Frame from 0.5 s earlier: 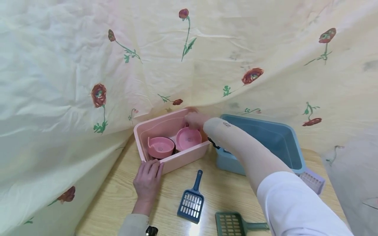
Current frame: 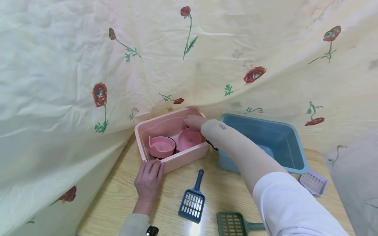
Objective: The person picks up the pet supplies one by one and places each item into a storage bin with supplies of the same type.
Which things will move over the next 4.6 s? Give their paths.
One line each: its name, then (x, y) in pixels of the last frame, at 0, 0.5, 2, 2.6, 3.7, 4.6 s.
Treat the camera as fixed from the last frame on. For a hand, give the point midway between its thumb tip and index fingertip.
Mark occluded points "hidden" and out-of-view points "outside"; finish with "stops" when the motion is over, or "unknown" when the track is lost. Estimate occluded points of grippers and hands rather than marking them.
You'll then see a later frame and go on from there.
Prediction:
right hand: (191, 130) (192, 126) (262, 155) (273, 166) (278, 174) (217, 180)

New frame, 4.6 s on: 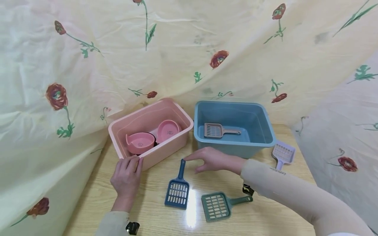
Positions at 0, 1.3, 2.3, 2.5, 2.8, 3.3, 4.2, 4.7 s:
dark blue litter scoop: (178, 187) (178, 187) (175, 189) (176, 187) (178, 183) (181, 169) (212, 109) (212, 104)
right hand: (195, 167) (185, 173) (189, 177) (190, 176) (195, 175) (201, 168) (226, 120) (224, 114)

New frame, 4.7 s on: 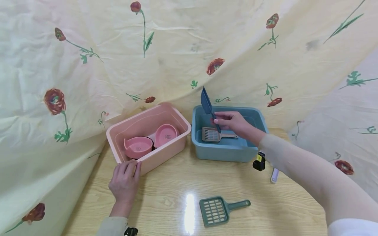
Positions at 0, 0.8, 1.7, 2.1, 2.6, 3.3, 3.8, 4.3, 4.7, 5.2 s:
dark blue litter scoop: (209, 108) (206, 124) (212, 138) stops
right hand: (221, 118) (220, 132) (222, 131) (223, 134) (229, 159) (233, 183) (236, 196) (237, 203) (236, 206) (235, 208)

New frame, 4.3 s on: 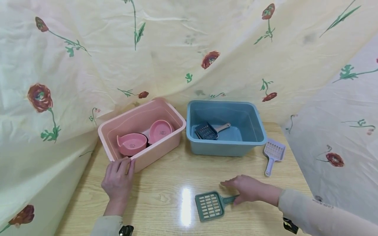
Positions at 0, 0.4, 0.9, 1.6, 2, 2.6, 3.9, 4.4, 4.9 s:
green litter scoop: (216, 204) (215, 204) (215, 204) (214, 207) (211, 203) (203, 182) (214, 111) (217, 110) (223, 111)
right hand: (234, 196) (233, 199) (232, 201) (227, 196) (225, 193) (219, 178) (223, 121) (229, 117) (235, 119)

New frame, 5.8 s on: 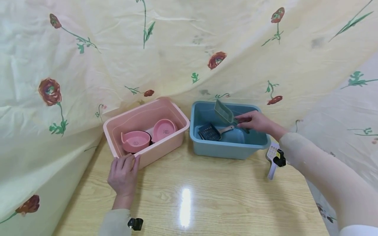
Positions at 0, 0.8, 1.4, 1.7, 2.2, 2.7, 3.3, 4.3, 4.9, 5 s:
green litter scoop: (227, 115) (227, 123) (224, 125) (224, 135) stops
right hand: (243, 122) (243, 128) (238, 128) (240, 126) (259, 130) (293, 145) (288, 164) (284, 166) (277, 170) (276, 170)

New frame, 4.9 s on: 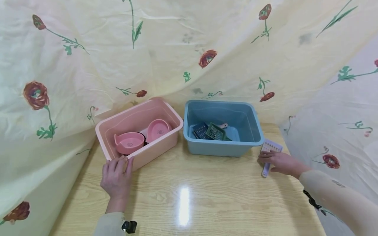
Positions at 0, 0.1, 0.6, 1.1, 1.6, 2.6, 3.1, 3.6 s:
lavender litter scoop: (270, 153) (270, 153) (269, 153) (268, 160) (268, 175) (243, 170) (237, 124) (232, 127)
right hand: (271, 167) (270, 167) (266, 168) (259, 170) (255, 169) (246, 149) (245, 100) (235, 110)

